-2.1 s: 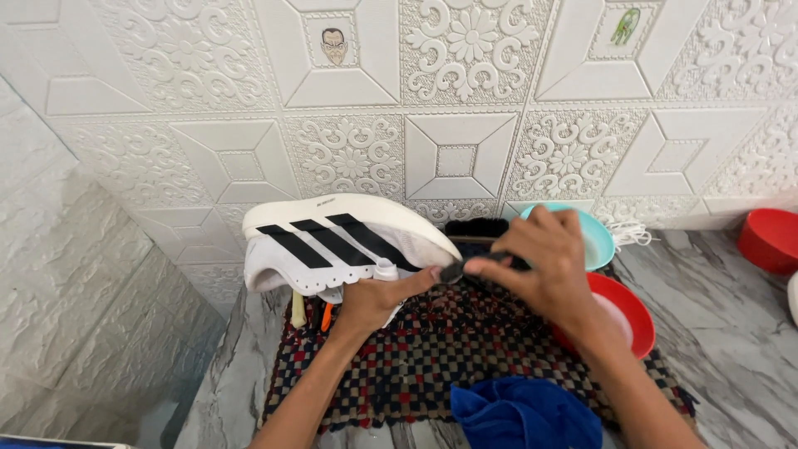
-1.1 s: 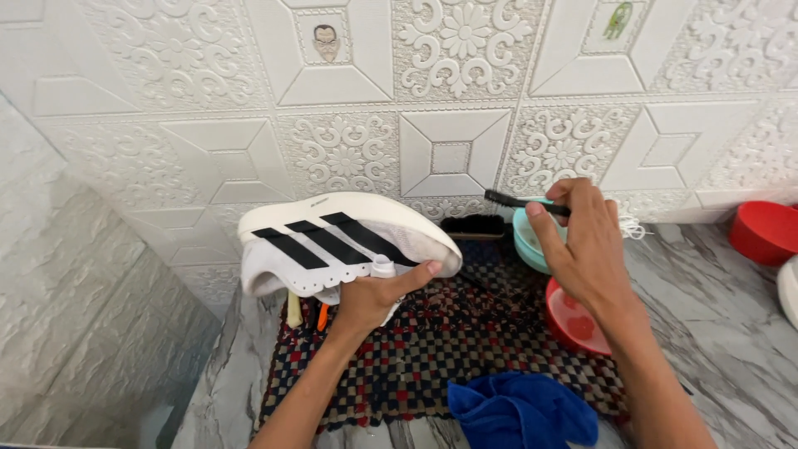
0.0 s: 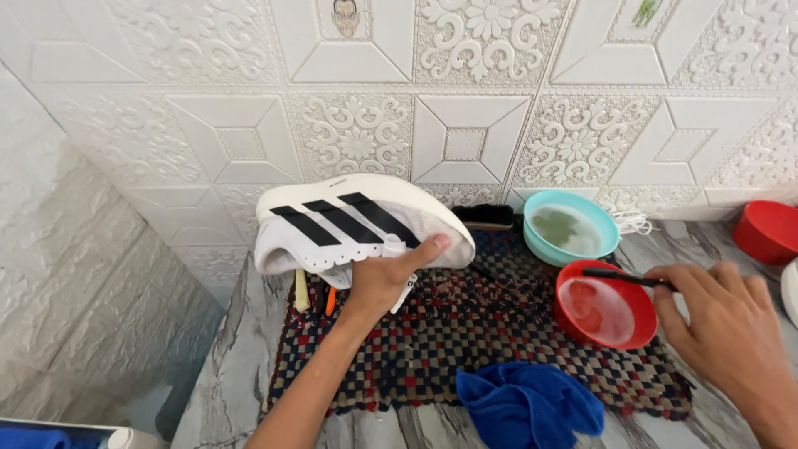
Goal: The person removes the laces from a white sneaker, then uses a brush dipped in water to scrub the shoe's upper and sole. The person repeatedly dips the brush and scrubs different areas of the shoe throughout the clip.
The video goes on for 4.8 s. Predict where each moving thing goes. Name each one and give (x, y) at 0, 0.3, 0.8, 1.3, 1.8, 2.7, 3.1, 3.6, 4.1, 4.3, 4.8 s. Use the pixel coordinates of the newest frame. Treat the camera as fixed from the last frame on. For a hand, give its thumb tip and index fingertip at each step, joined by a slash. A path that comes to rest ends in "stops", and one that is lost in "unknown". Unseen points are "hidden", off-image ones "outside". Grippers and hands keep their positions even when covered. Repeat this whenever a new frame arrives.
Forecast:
slim black scrubbing brush: (636, 279) (554, 246) (512, 228) (516, 233) (508, 246) (495, 200) (494, 202) (511, 191) (593, 223) (604, 219) (662, 294)
left hand: (444, 241)/(407, 193) (452, 249)/(427, 210) (448, 256)/(422, 218) (448, 249)/(424, 210) (455, 256)/(432, 219) (433, 246)/(403, 200) (439, 247)/(408, 201) (434, 253)/(412, 211) (447, 249)/(416, 221) (450, 249)/(421, 217) (451, 252)/(426, 218)
right hand: (661, 294)/(658, 275) (538, 228)/(559, 241) (491, 203)/(524, 233) (500, 207)/(529, 237) (492, 219)/(522, 250) (500, 205)/(492, 195) (503, 212)/(494, 196) (516, 204)/(508, 187) (594, 227)/(594, 222) (608, 220)/(612, 218) (678, 310)/(682, 286)

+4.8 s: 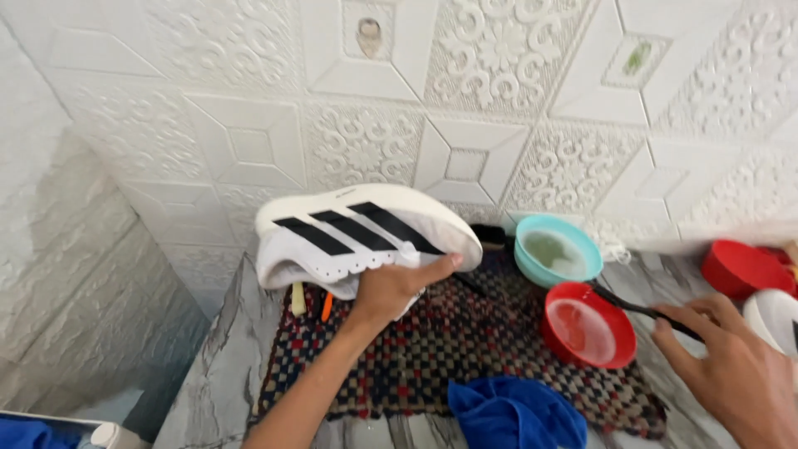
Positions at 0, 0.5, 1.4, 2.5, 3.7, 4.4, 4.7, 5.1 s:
slim black scrubbing brush: (646, 312) (541, 261) (516, 248) (510, 261) (507, 258) (505, 251) (500, 261) (511, 244)
left hand: (456, 262)/(431, 230) (460, 264)/(442, 246) (458, 268)/(434, 225) (454, 265)/(433, 232) (453, 266)/(434, 228) (449, 263)/(424, 219) (450, 262)/(432, 225) (458, 261)/(438, 222)
right hand: (660, 327)/(663, 305) (544, 271)/(548, 261) (497, 256)/(519, 248) (488, 262)/(510, 258) (490, 259)/(512, 253) (485, 252)/(509, 248) (481, 257)/(507, 262) (493, 245)/(517, 248)

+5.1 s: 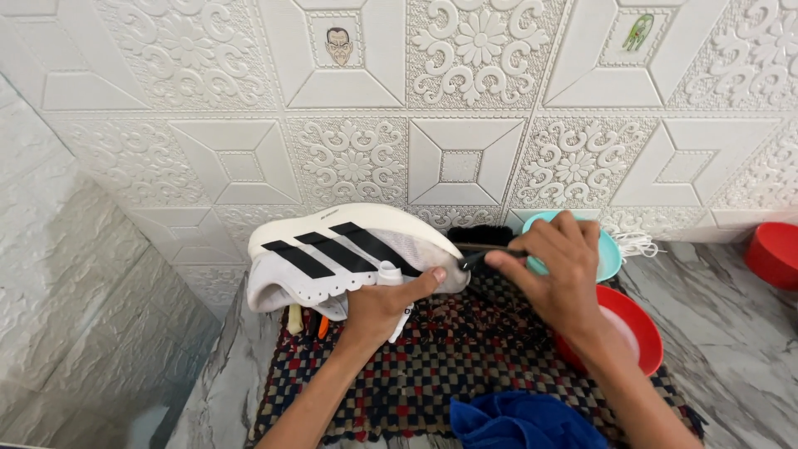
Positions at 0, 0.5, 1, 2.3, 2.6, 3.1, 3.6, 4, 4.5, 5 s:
slim black scrubbing brush: (505, 253) (498, 267) (553, 224) (614, 281) (637, 337) (589, 288) (520, 250) stops
left hand: (444, 275)/(423, 233) (439, 288)/(422, 258) (441, 280)/(422, 238) (443, 280)/(423, 260) (442, 278)/(416, 245) (444, 277)/(421, 248) (441, 284)/(433, 248) (445, 291)/(439, 257) (450, 297)/(433, 254) (443, 290)/(434, 245)
right hand: (485, 255)/(512, 258) (481, 264)/(507, 263) (545, 220)/(564, 221) (621, 287)/(625, 281) (641, 349)/(652, 331) (606, 301)/(598, 285) (492, 229)/(521, 264) (503, 224)/(528, 256) stops

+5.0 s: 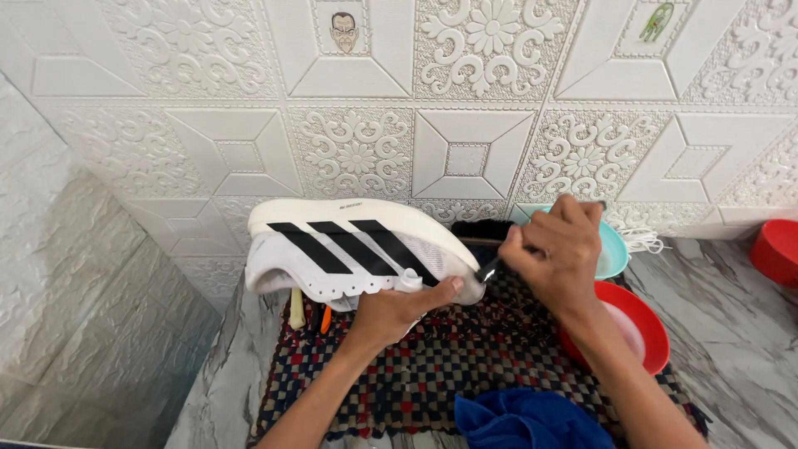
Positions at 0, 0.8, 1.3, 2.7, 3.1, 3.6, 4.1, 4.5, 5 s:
white sneaker with black stripes: (357, 249) (355, 245) (355, 243) (334, 243) (341, 245) (334, 243) (346, 246) (351, 244) (339, 243)
slim black scrubbing brush: (530, 249) (519, 274) (519, 274) (598, 238) (600, 248) (649, 296) (636, 314) (522, 306) (504, 292)
left hand: (449, 289)/(440, 242) (445, 301)/(439, 266) (452, 294)/(445, 258) (446, 280)/(419, 244) (450, 283)/(421, 251) (445, 279)/(420, 261) (452, 280)/(425, 242) (458, 286)/(439, 243) (440, 272)/(401, 218)
right hand: (515, 226)/(534, 260) (503, 247)/(524, 288) (499, 247)/(522, 286) (605, 243)/(602, 238) (609, 245)/(607, 250) (657, 308)/(658, 299) (661, 338)/(643, 310) (523, 311)/(516, 290) (511, 293)/(505, 284)

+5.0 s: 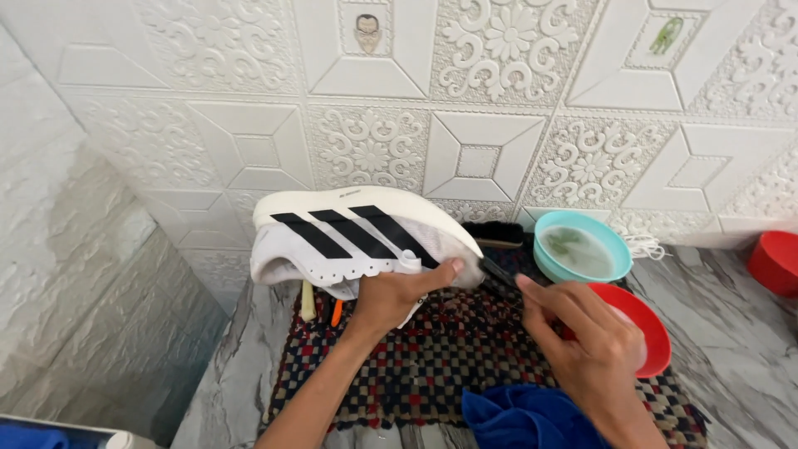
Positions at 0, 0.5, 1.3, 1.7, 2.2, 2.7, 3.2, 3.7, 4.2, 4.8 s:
white sneaker with black stripes: (359, 237) (371, 241) (362, 235) (367, 235) (379, 234) (381, 234) (378, 232) (376, 226) (368, 228) (375, 230)
slim black scrubbing brush: (520, 288) (509, 274) (614, 248) (651, 306) (624, 306) (507, 300) (502, 293) (500, 291) (505, 288) (507, 298)
left hand: (458, 268)/(418, 215) (477, 287)/(455, 241) (462, 283)/(430, 232) (465, 289)/(437, 239) (470, 292)/(436, 240) (466, 296)/(449, 257) (459, 294)/(444, 254) (459, 286)/(443, 261) (460, 287)/(442, 250) (463, 290)/(447, 246)
right hand: (526, 289)/(521, 280) (516, 278)/(509, 262) (625, 255)/(625, 246) (668, 317)/(669, 306) (655, 326)/(635, 299) (492, 314)/(505, 295) (491, 311)/(505, 290) (480, 299)/(507, 288) (488, 300)/(514, 286) (488, 311)/(518, 297)

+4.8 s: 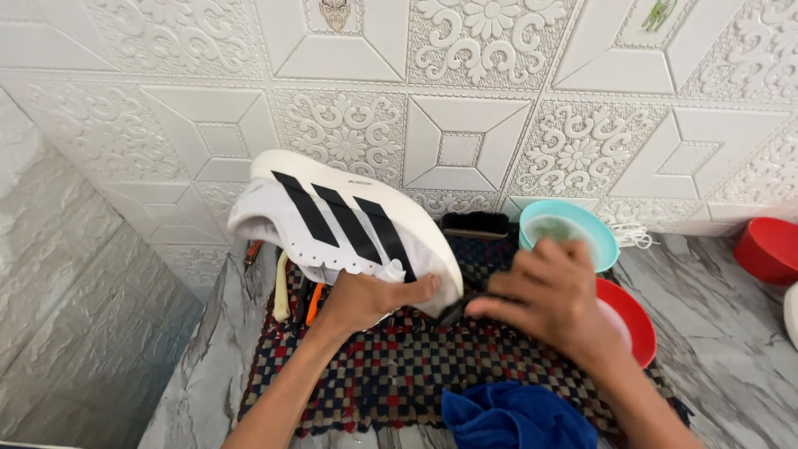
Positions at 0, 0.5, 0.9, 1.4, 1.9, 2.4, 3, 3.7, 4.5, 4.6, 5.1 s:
white sneaker with black stripes: (345, 226) (347, 221) (348, 225) (324, 232) (329, 236) (319, 238) (329, 238) (326, 247) stops
slim black scrubbing brush: (486, 296) (485, 296) (497, 273) (524, 245) (507, 249) (502, 254) (525, 251) (504, 271) (496, 274) (499, 271) (490, 272)
left hand: (438, 289)/(423, 241) (446, 274)/(428, 251) (443, 299)/(428, 269) (418, 257)/(404, 229) (421, 257)/(397, 226) (422, 258)/(392, 226) (431, 256)/(407, 240) (440, 253)/(416, 286) (446, 259)/(427, 267) (440, 255)/(420, 258) (434, 264)/(410, 238)
right hand: (466, 310)/(498, 294) (462, 305)/(491, 296) (481, 274)/(513, 264) (498, 246)/(524, 246) (485, 246)/(510, 248) (480, 252)/(509, 252) (502, 252)/(535, 254) (483, 271)/(520, 267) (475, 275)/(511, 270) (479, 269)/(513, 265) (468, 271)/(502, 265)

